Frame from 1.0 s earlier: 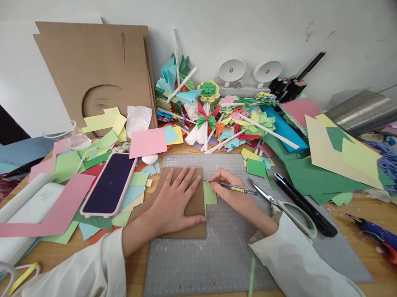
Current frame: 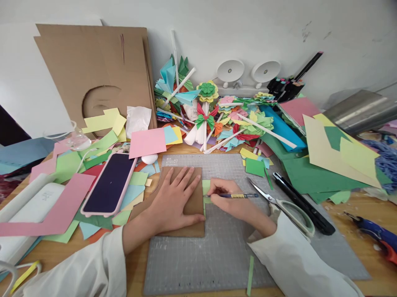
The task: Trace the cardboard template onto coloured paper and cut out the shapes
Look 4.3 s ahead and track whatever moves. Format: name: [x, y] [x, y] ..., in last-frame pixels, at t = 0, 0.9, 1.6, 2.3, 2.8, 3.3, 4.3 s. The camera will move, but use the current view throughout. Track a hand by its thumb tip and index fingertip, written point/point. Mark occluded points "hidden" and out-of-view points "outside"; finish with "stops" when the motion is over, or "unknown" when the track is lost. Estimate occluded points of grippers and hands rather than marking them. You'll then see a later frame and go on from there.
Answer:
light green paper sheet: [207, 191] [207, 191] [233, 195] [176, 188] [166, 184] [165, 184] [159, 185]
blue pen: [236, 196] [230, 201] [271, 182] [232, 189] stops
white-handled scissors: [283, 205] [283, 205] [283, 205] [268, 198] [257, 197] [244, 197] [209, 227]
left hand: [206, 220]/[202, 177] [197, 246]/[202, 183] [190, 219]/[191, 194] [173, 192]/[167, 190] [168, 191]/[166, 196] [169, 194]/[173, 204] [173, 191]/[171, 210]
right hand: [214, 197]/[215, 200] [213, 186]/[207, 183] [247, 173]/[253, 168] [266, 194]/[253, 184] unknown

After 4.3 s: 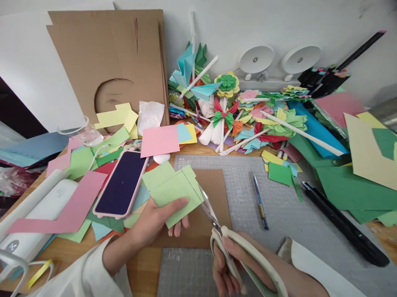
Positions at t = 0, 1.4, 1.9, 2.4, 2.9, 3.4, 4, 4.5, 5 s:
light green paper sheet: [175, 192] [179, 200] [179, 199] [182, 206] [185, 212] [185, 213] [197, 241] [206, 213] [170, 181]
white-handled scissors: [223, 235] [220, 234] [220, 235] [220, 235] [221, 235] [221, 233] [231, 224] [250, 215] [226, 234]
left hand: [189, 198]/[187, 219] [195, 208]/[189, 237] [194, 208]/[189, 237] [199, 214]/[192, 244] [202, 222]/[194, 251] [203, 223]/[195, 250] [213, 264]/[217, 278] [201, 220]/[200, 226] [175, 190]/[169, 204]
right hand: [221, 235]/[220, 270] [214, 232]/[216, 264] [213, 232]/[215, 261] [214, 233]/[211, 261] [215, 233]/[209, 261] [213, 234]/[210, 258] [214, 233]/[221, 246] [223, 217]/[230, 231] [230, 239]/[218, 263]

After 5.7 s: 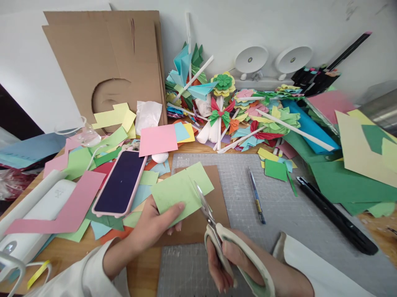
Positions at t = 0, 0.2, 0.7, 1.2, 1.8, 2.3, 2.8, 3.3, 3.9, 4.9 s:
light green paper sheet: [181, 192] [180, 192] [184, 198] [184, 197] [188, 207] [187, 206] [187, 207] [183, 195] [190, 204] [186, 165]
white-handled scissors: [219, 233] [219, 233] [219, 232] [217, 233] [219, 231] [219, 231] [219, 231] [235, 208] [280, 196] [285, 196]
left hand: [186, 203]/[179, 214] [184, 202]/[178, 213] [193, 211]/[183, 213] [193, 210]/[180, 215] [199, 219]/[188, 226] [198, 216]/[187, 222] [199, 216]/[189, 224] [191, 200]/[186, 211] [197, 214]/[193, 210] [180, 188]/[183, 170]
right hand: [224, 244]/[218, 265] [222, 243]/[217, 262] [223, 245]/[211, 260] [221, 246]/[208, 261] [224, 243]/[207, 254] [218, 237]/[211, 253] [215, 237]/[210, 255] [223, 208]/[226, 223] [285, 206]/[283, 201] [198, 178]/[188, 172]

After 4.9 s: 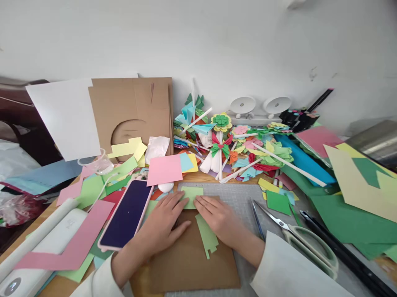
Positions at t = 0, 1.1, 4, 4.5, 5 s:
brown cardboard template: [192, 252] [192, 252] [192, 252] [199, 245] [201, 254]
light green paper sheet: [192, 196] [192, 195] [267, 202] stops
light green paper offcuts: [207, 235] [207, 235] [201, 224] hidden hidden
left hand: [186, 220]/[189, 201] [176, 209]/[188, 195] [192, 228]/[198, 229] unknown
right hand: [204, 210]/[194, 203] [208, 205]/[194, 198] [238, 236]/[227, 229] [229, 248]/[217, 242] [233, 253]/[226, 260]

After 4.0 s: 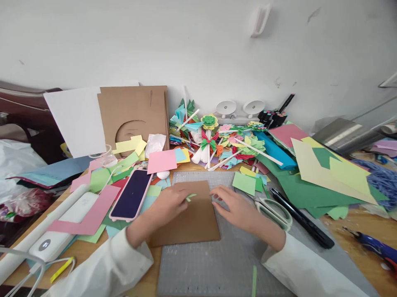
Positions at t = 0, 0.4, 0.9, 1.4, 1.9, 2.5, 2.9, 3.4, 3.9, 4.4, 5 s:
brown cardboard template: [191, 216] [189, 214] [191, 222] [196, 235] [202, 240] stops
pink paper square: [162, 161] [162, 161] [163, 159] [174, 178] [191, 205] [193, 209] [191, 189] [191, 185] stops
right hand: [217, 203]/[209, 198] [211, 213]/[203, 209] [213, 215]/[209, 220] [217, 216]/[220, 228] [218, 211]/[219, 212] [221, 210]/[211, 209] [211, 195]/[202, 192] [209, 191]/[200, 188] [208, 193]/[199, 188] [209, 195]/[198, 187] [214, 190]/[206, 176]

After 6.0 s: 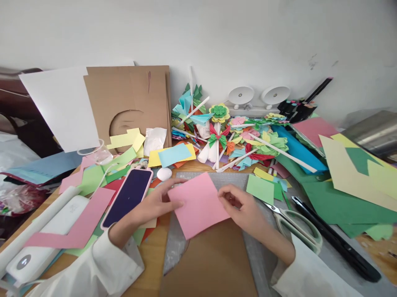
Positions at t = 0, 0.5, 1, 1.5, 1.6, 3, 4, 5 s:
pink paper square: [198, 205] [197, 193] [197, 192] [197, 191] [198, 192] [88, 197] stops
light blue paper rectangle: [175, 155] [175, 155] [175, 155] [175, 155] [175, 155] [175, 155] [171, 145] [200, 222]
left hand: [186, 200]/[188, 183] [181, 189]/[178, 170] [185, 208]/[195, 190] [177, 206]/[194, 188] [178, 207]/[193, 189] [77, 181]/[78, 170] [156, 153]/[156, 154] [187, 221]/[177, 231]
right hand: [223, 199]/[218, 202] [223, 205]/[206, 197] [222, 202]/[203, 196] [219, 202]/[204, 195] [219, 202]/[204, 197] [227, 202]/[210, 193] [225, 208]/[206, 199] [250, 201]/[243, 188]

